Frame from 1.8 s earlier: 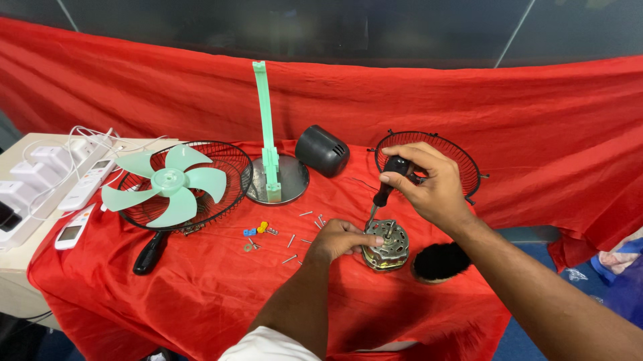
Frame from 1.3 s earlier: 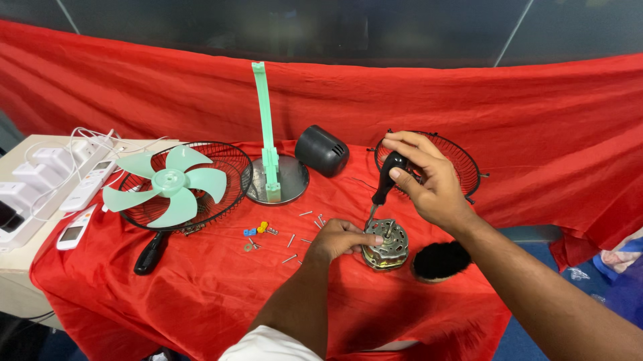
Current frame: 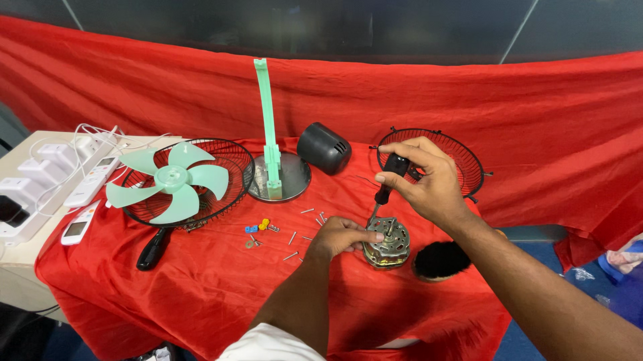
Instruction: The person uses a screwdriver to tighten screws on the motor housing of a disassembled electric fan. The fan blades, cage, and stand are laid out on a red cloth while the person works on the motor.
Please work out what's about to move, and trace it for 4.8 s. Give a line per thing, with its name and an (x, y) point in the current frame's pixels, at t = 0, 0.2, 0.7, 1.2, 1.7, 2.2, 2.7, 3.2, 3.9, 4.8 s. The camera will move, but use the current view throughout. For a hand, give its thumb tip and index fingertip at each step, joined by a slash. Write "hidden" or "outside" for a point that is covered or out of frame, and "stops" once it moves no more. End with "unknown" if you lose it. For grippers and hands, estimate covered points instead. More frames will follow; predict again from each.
right hand: (381, 179)/(383, 149) (396, 176)/(381, 143) (384, 183)/(384, 155) (390, 181)/(379, 161) (388, 186)/(376, 164) (392, 181)/(377, 157) (395, 172)/(380, 141) (389, 178)/(379, 154) (392, 180)/(381, 146) (391, 176)/(384, 146)

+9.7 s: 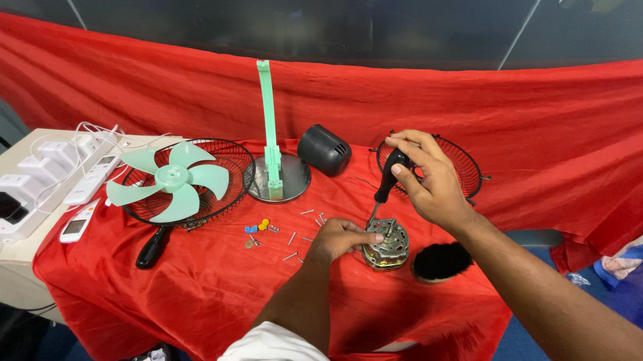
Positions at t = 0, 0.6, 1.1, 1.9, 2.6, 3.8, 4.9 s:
right hand: (395, 169)/(389, 143) (387, 172)/(387, 150) (391, 176)/(388, 146) (394, 172)/(388, 145) (384, 171)/(387, 149) (391, 176)/(384, 145) (383, 171)/(386, 148)

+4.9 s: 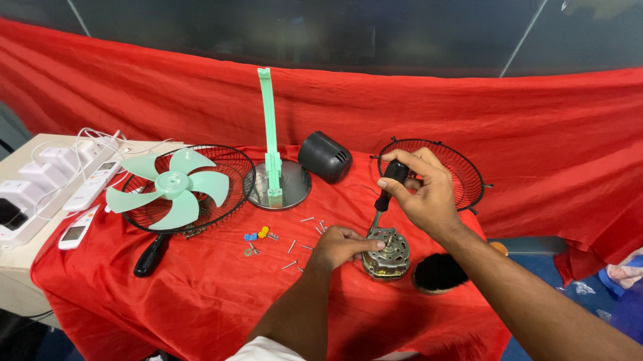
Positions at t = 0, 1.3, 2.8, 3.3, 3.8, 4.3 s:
right hand: (382, 182)/(386, 158) (384, 179)/(392, 158) (381, 186)/(381, 149) (384, 188)/(385, 151) stops

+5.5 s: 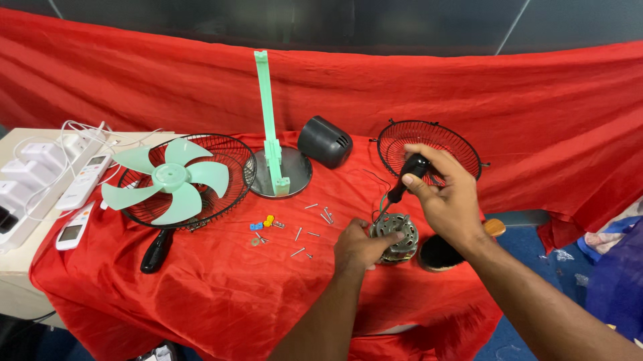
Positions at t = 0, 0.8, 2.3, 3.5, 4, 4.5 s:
black-handled screwdriver: (398, 190) (433, 219) (421, 229) (412, 203) (413, 201) (417, 201)
left hand: (400, 237)/(366, 231) (385, 222)/(373, 215) (326, 217)/(314, 213) (369, 223)/(371, 216) (372, 229)/(377, 223) (327, 221)/(329, 214)
right hand: (405, 177)/(407, 144) (442, 237)/(441, 217) (432, 258)/(435, 228) (402, 227)/(409, 225) stops

